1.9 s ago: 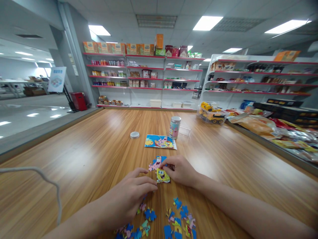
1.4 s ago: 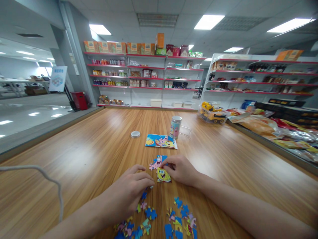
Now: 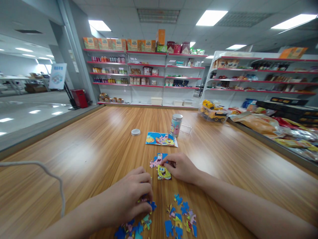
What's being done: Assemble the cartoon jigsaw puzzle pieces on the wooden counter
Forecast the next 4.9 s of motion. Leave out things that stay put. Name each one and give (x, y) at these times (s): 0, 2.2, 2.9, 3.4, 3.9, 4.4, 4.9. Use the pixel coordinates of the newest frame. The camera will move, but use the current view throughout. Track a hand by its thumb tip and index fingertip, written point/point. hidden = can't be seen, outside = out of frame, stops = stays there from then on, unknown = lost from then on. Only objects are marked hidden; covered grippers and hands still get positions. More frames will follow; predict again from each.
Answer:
blue jigsaw piece: hidden hidden (157, 191) (157, 191) (161, 196) (154, 182) (153, 177)

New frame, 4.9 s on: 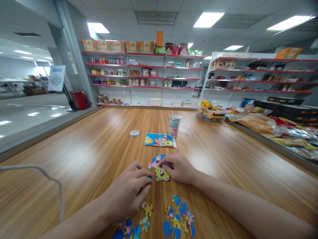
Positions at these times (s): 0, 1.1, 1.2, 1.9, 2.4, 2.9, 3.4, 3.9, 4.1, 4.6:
blue jigsaw piece: (151, 178) (150, 190) stops
blue jigsaw edge piece: (167, 229) (167, 229) (167, 229) (165, 222) (165, 218) (164, 211) (163, 209) stops
pink, yellow and blue jigsaw piece: (170, 212) (170, 212) (170, 212) (170, 212) (168, 210) (167, 203) (165, 198) (163, 197) stops
left hand: (150, 184)/(156, 189) (155, 211)/(160, 214) (157, 228)/(168, 224) (167, 238)/(170, 218) (166, 227)/(168, 221) (164, 216)/(168, 211) (161, 204)/(166, 207) (149, 181)/(152, 187) (137, 170)/(136, 174) (131, 175)/(131, 181)

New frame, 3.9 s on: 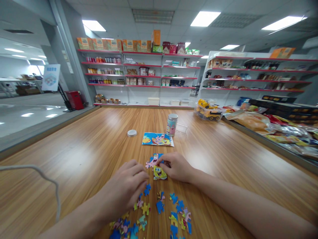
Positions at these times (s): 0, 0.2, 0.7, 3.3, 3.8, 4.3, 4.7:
left hand: (146, 180)/(149, 186) (134, 170)/(134, 173) (129, 175)/(129, 181) (134, 174)/(133, 181) (135, 173)/(133, 181) (138, 177)/(132, 184) (141, 178)/(144, 184)

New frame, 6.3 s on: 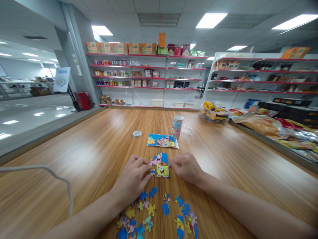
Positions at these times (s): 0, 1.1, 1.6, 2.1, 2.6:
left hand: (151, 173)/(155, 171) (153, 176)/(161, 178) (153, 179)/(162, 180) (154, 184)/(165, 182) (151, 182)/(160, 179)
right hand: (171, 160)/(182, 170) (172, 160)/(179, 167) (172, 164)/(177, 171) (170, 168)/(173, 174) (168, 165)/(171, 169)

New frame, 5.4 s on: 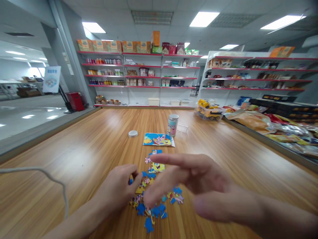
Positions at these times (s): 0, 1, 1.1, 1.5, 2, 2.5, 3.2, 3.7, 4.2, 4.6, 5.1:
right hand: (170, 218)/(149, 191) (166, 172)/(175, 178) (167, 170)/(180, 173) (169, 151)/(174, 160) (168, 153)/(172, 159) (167, 156)/(171, 162) (164, 159)/(170, 164) (164, 163)/(167, 165) stops

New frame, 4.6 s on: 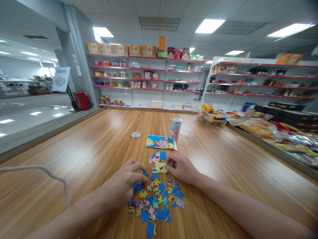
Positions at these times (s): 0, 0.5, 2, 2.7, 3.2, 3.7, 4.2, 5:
left hand: (131, 183)/(150, 188) (139, 179)/(153, 178) (148, 197)/(159, 195) (146, 188)/(156, 184) (139, 178)/(145, 180) (144, 179)/(146, 182) (146, 183)/(150, 180) (145, 178)/(148, 178)
right hand: (166, 166)/(169, 168) (166, 166)/(169, 168) (166, 162)/(172, 168) (166, 163)/(175, 171) stops

